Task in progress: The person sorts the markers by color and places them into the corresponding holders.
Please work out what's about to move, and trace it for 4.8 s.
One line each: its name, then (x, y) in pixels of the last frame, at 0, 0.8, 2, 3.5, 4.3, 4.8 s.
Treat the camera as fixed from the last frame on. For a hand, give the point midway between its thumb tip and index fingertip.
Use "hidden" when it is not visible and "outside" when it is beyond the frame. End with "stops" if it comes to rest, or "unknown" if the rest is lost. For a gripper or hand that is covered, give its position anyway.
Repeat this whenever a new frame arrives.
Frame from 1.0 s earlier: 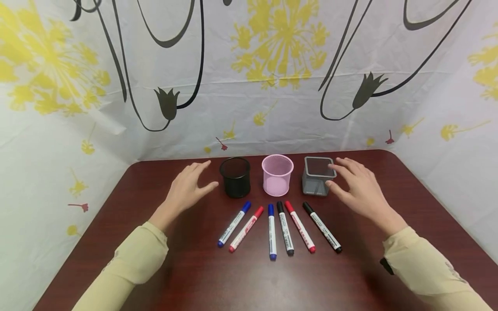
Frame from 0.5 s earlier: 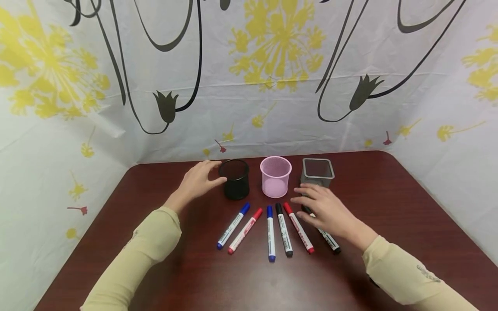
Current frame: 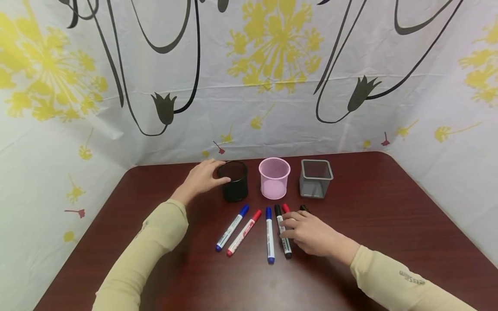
black-capped white marker: (282, 232) (282, 228) (283, 225) (282, 202) (278, 191) (276, 182)
right hand: (292, 236) (290, 248) (288, 227) (286, 194) (281, 180) (279, 170)

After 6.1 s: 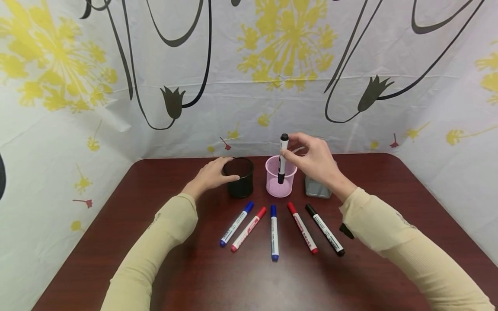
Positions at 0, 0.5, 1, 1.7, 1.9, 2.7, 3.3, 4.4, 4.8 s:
black-capped white marker: (282, 159) (277, 154) (272, 149) (266, 142) (263, 140) (250, 138) (245, 143) (241, 163) (241, 169)
right hand: (288, 146) (281, 140) (276, 135) (270, 127) (266, 126) (253, 124) (247, 128) (243, 151) (243, 158)

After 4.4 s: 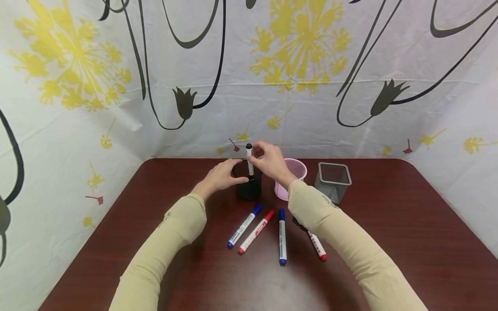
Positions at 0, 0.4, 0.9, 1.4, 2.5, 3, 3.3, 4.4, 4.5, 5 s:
black-capped white marker: (251, 165) (250, 171) (250, 174) (251, 176) (246, 174) stops
right hand: (253, 152) (253, 160) (254, 163) (254, 165) (278, 163) (302, 188) (320, 203) (339, 230) (340, 232) (347, 237)

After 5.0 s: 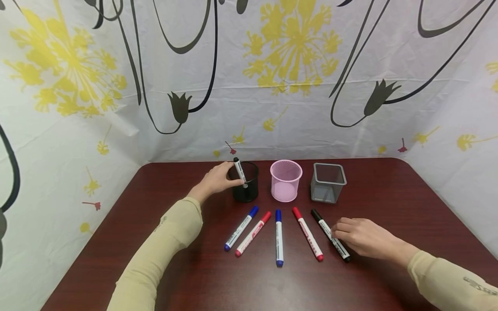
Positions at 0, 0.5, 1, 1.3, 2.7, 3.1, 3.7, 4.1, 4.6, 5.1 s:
black-capped white marker: (331, 235) (330, 235) (328, 235) (328, 235) (327, 229) (327, 225) (326, 217) (319, 217) (311, 216) (304, 211)
right hand: (342, 237) (340, 241) (338, 245) (337, 244) (332, 233) (333, 226) (330, 218) (323, 217) (314, 216) (308, 210)

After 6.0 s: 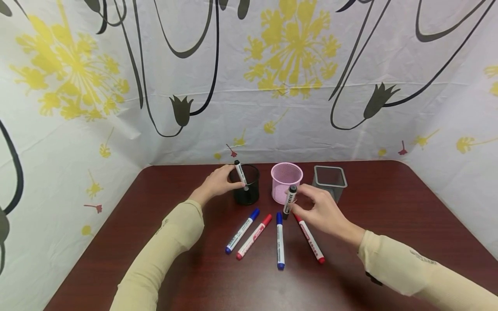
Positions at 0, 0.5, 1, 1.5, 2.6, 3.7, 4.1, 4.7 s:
black-capped white marker: (289, 202) (284, 197) (276, 190) (271, 186) (261, 172) (252, 159) (251, 157) (248, 159)
right hand: (294, 201) (289, 196) (281, 190) (274, 184) (266, 168) (256, 154) (254, 151) (251, 153)

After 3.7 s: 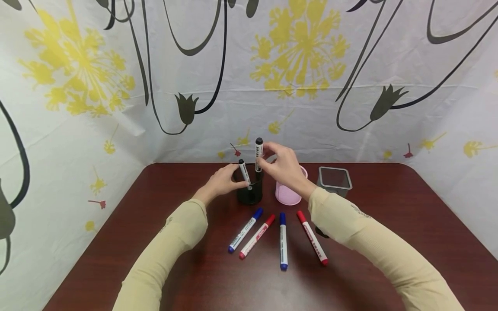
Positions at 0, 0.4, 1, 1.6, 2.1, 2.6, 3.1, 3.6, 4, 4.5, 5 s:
black-capped white marker: (258, 159) (257, 157) (254, 159) (254, 167) (255, 173) (255, 177) (251, 178) (246, 184) stops
right hand: (262, 154) (260, 151) (257, 153) (257, 161) (258, 167) (259, 171) (259, 173) (267, 174) (286, 176) (305, 177) (316, 175)

